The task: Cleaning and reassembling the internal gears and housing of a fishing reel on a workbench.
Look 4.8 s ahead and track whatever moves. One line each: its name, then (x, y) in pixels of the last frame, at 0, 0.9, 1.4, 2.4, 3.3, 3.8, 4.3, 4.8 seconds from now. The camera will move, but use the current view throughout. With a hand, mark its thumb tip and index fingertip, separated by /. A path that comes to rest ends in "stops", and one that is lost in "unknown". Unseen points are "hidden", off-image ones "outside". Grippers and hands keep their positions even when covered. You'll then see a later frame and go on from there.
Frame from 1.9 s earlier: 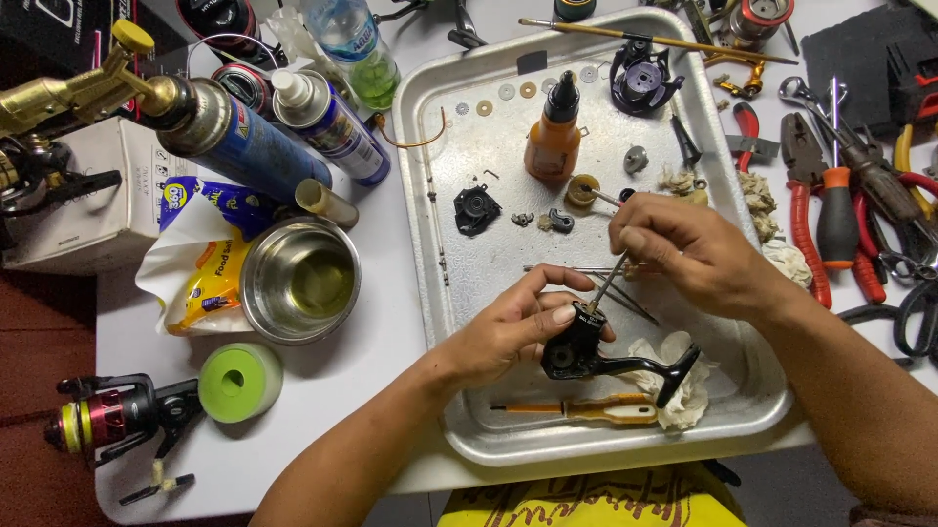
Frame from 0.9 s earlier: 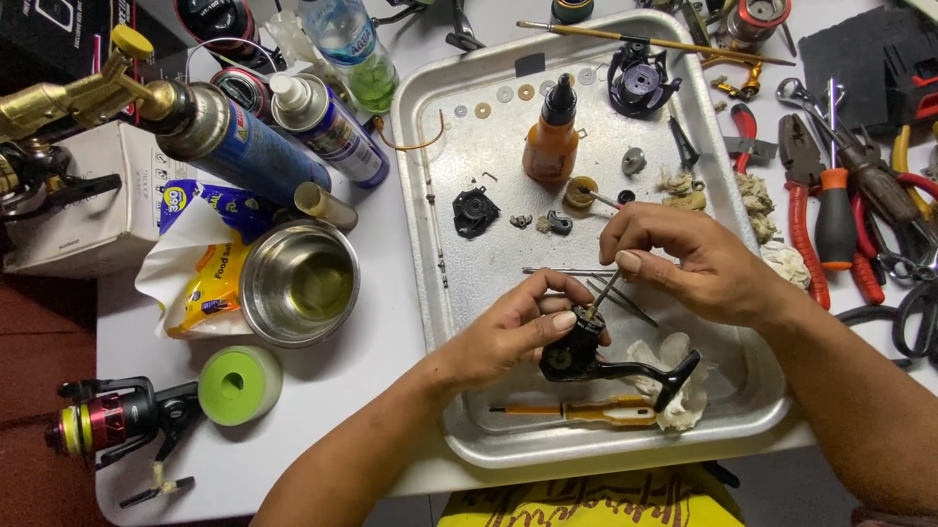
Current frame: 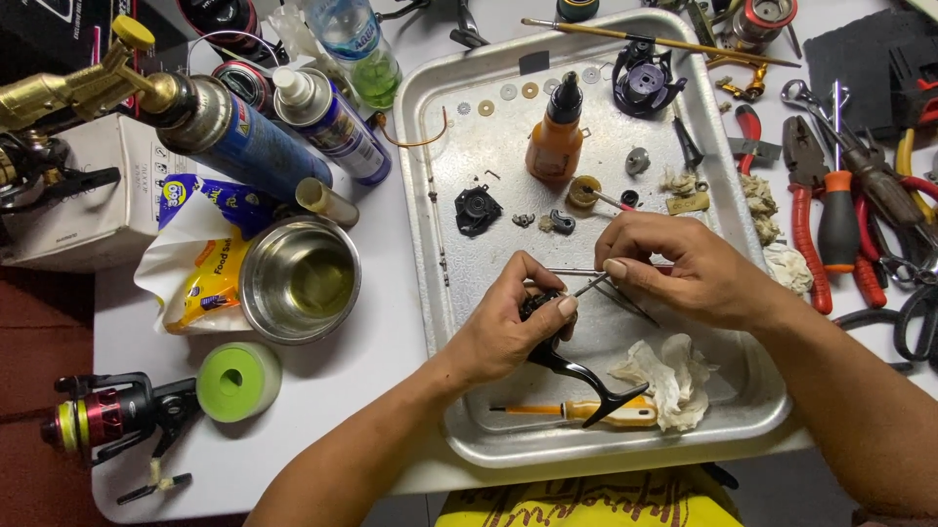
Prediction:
black fishing reel body: (545, 328) (533, 318) (539, 323) (541, 321) (548, 312) (537, 302) (537, 300) (542, 306)
thin steel reel shaft: (589, 285) (584, 279) (588, 291) (593, 279) (591, 282) (594, 269) (605, 261) (603, 265)
left hand: (569, 304)/(559, 288) (524, 259)/(557, 278) (515, 258)/(567, 284) (510, 262)/(566, 279) (569, 321)/(567, 281) (569, 306)/(563, 269) (567, 304)/(562, 269) (574, 313)/(563, 276)
right hand: (601, 258)/(615, 285) (610, 262)/(607, 281) (601, 275)/(624, 296) (621, 261)/(623, 276) (612, 267)/(616, 280) (630, 257)/(626, 265) (641, 240)/(647, 268) (637, 244)/(639, 255)

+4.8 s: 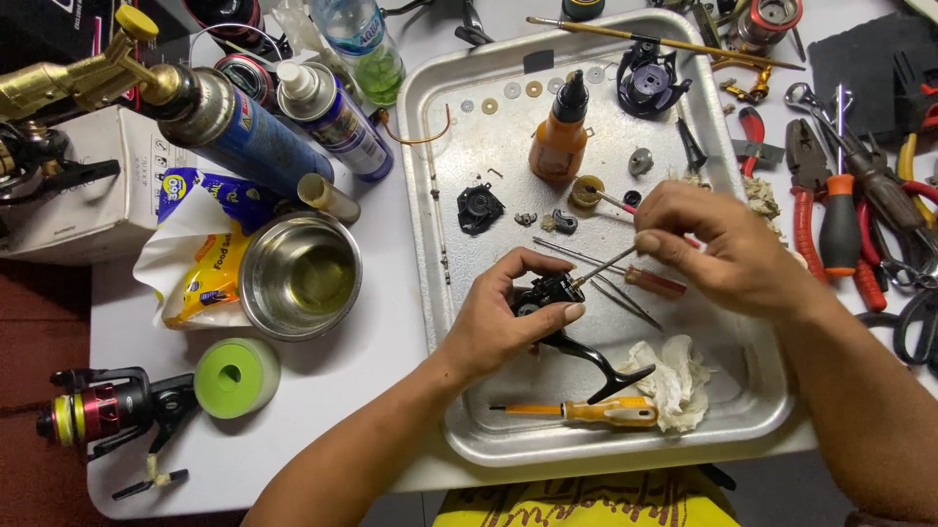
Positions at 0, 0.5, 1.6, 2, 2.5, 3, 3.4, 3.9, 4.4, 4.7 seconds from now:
thin steel reel shaft: (607, 265) (591, 287) (606, 271) (601, 282) (598, 275) (600, 268) (598, 274) (616, 262) (597, 277) (595, 276)
right hand: (642, 244)/(643, 255) (621, 275)/(612, 277) (645, 250)/(639, 262) (623, 260)/(630, 283) (625, 264)/(623, 273) (635, 255)/(629, 264) (627, 262)/(625, 272) (659, 230)/(654, 258) (617, 271)/(610, 272) (624, 266)/(616, 261)

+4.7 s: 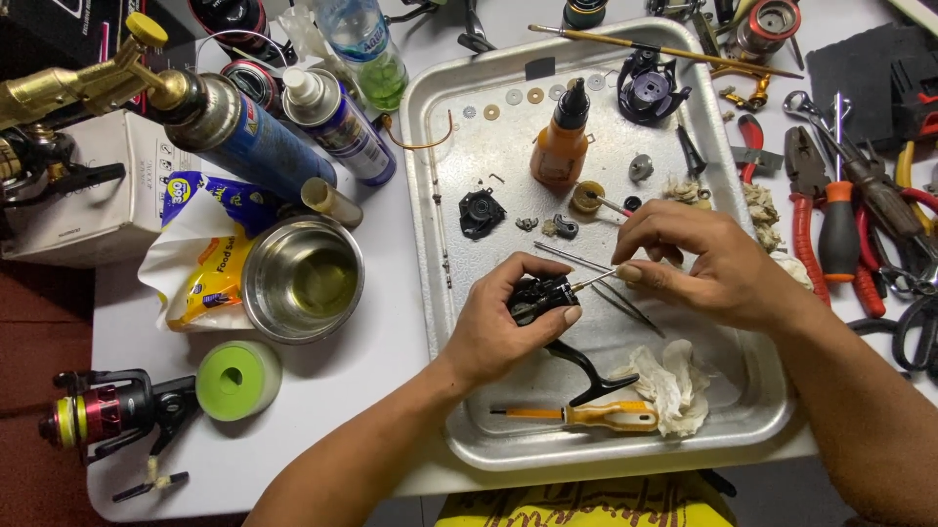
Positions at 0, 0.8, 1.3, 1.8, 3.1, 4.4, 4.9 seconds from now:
black fishing reel body: (541, 306) (550, 325) (550, 342) (550, 342) (550, 342) (549, 294) (550, 289)
thin steel reel shaft: (595, 280) (550, 270) hidden hidden hidden (544, 228) (545, 220)
crumpled white tissue: (670, 386) (670, 386) (664, 339) (540, 307) (557, 309) (714, 354) (714, 354)
left hand: (576, 313)/(566, 276) (561, 312)/(534, 282) (596, 369)/(584, 292) (567, 306)/(556, 290) (561, 293)/(556, 281) (506, 243)/(527, 246) (523, 249)/(528, 288)
right hand: (624, 270)/(615, 265) (667, 397)/(653, 348) (677, 367)/(672, 340) (564, 314)/(562, 274) (576, 305)/(557, 293) (598, 294)/(595, 273) (600, 282)/(593, 261)

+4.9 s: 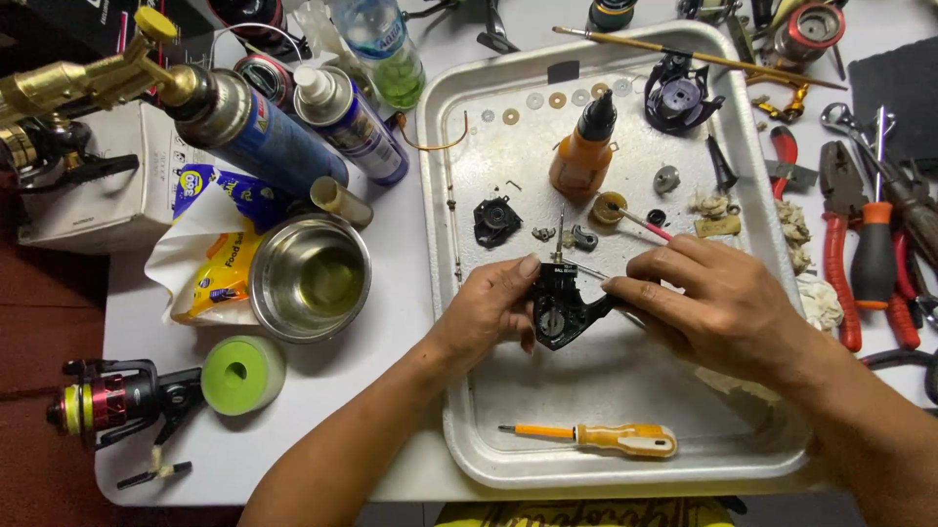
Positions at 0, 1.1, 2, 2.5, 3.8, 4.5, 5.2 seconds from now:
black fishing reel body: (561, 307) (572, 388) (574, 380) (576, 385) (570, 352) (579, 344) (562, 343)
thin steel reel shaft: (560, 234) (610, 319) (608, 300) (611, 306) (563, 268) (546, 279) (531, 263)
crumpled white tissue: (733, 386) (733, 386) (733, 386) (733, 386) (740, 382) (587, 381) (664, 317)
left hand: (536, 264)/(538, 303) (588, 342)/(607, 374) (587, 338)/(610, 364) (590, 340)/(609, 367) (555, 304)/(589, 307) (564, 320)/(577, 310) (541, 297)/(571, 299)
right hand: (615, 303)/(608, 281) (630, 297)/(624, 304) (636, 284)/(622, 280) (636, 283)/(625, 284) (751, 403)/(745, 374) (609, 392)/(597, 378) (656, 312)/(659, 292)

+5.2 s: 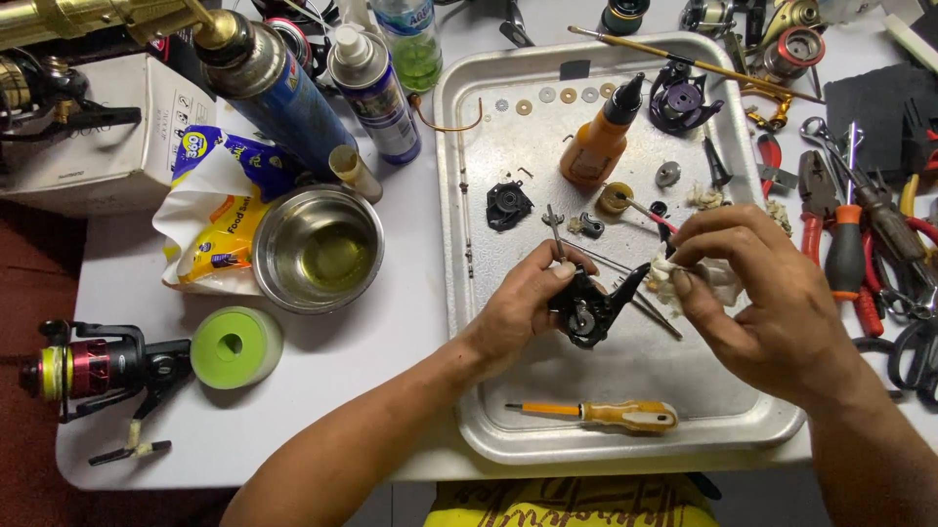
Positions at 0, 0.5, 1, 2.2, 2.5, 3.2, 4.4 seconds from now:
black fishing reel body: (585, 310) (584, 311) (588, 312) (584, 339) (576, 368) (567, 323) (567, 328)
thin steel reel shaft: (555, 234) (538, 234) (534, 243) (564, 264) (599, 308) (620, 286) (621, 288)
crumpled white tissue: (689, 281) (654, 285) (655, 286) (718, 315) stops
left hand: (567, 265)/(591, 272) (552, 240)/(586, 275) (547, 245)/(601, 263) (594, 308)/(603, 264) (609, 357)/(604, 313) (549, 243)/(582, 296) (551, 247)/(593, 299)
right hand: (678, 278)/(681, 260) (647, 293)/(644, 263) (640, 298)/(640, 278) (708, 248)/(701, 243) (604, 278)/(623, 305) (647, 269)/(661, 295) (644, 263)/(665, 290)

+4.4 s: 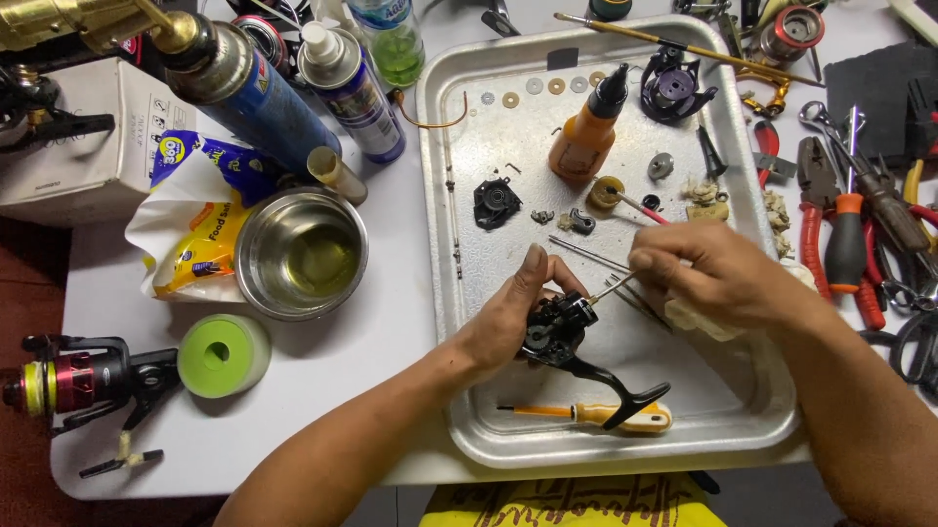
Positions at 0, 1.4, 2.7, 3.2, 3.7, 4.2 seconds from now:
black fishing reel body: (555, 331) (554, 332) (562, 334) (559, 330) (545, 304) (531, 351)
thin steel reel shaft: (613, 287) (618, 282) (604, 301) (606, 283) (566, 234) (524, 282)
left hand: (535, 248)/(582, 299) (530, 252)/(582, 302) (539, 256)/(589, 303) (535, 253)/(585, 295) (517, 243)/(549, 263) (470, 241)/(491, 215)
right hand: (635, 261)/(658, 288) (647, 248)/(657, 278) (615, 283)/(621, 302) (629, 266)/(617, 264) (596, 323)/(594, 300) (589, 343)/(589, 330)

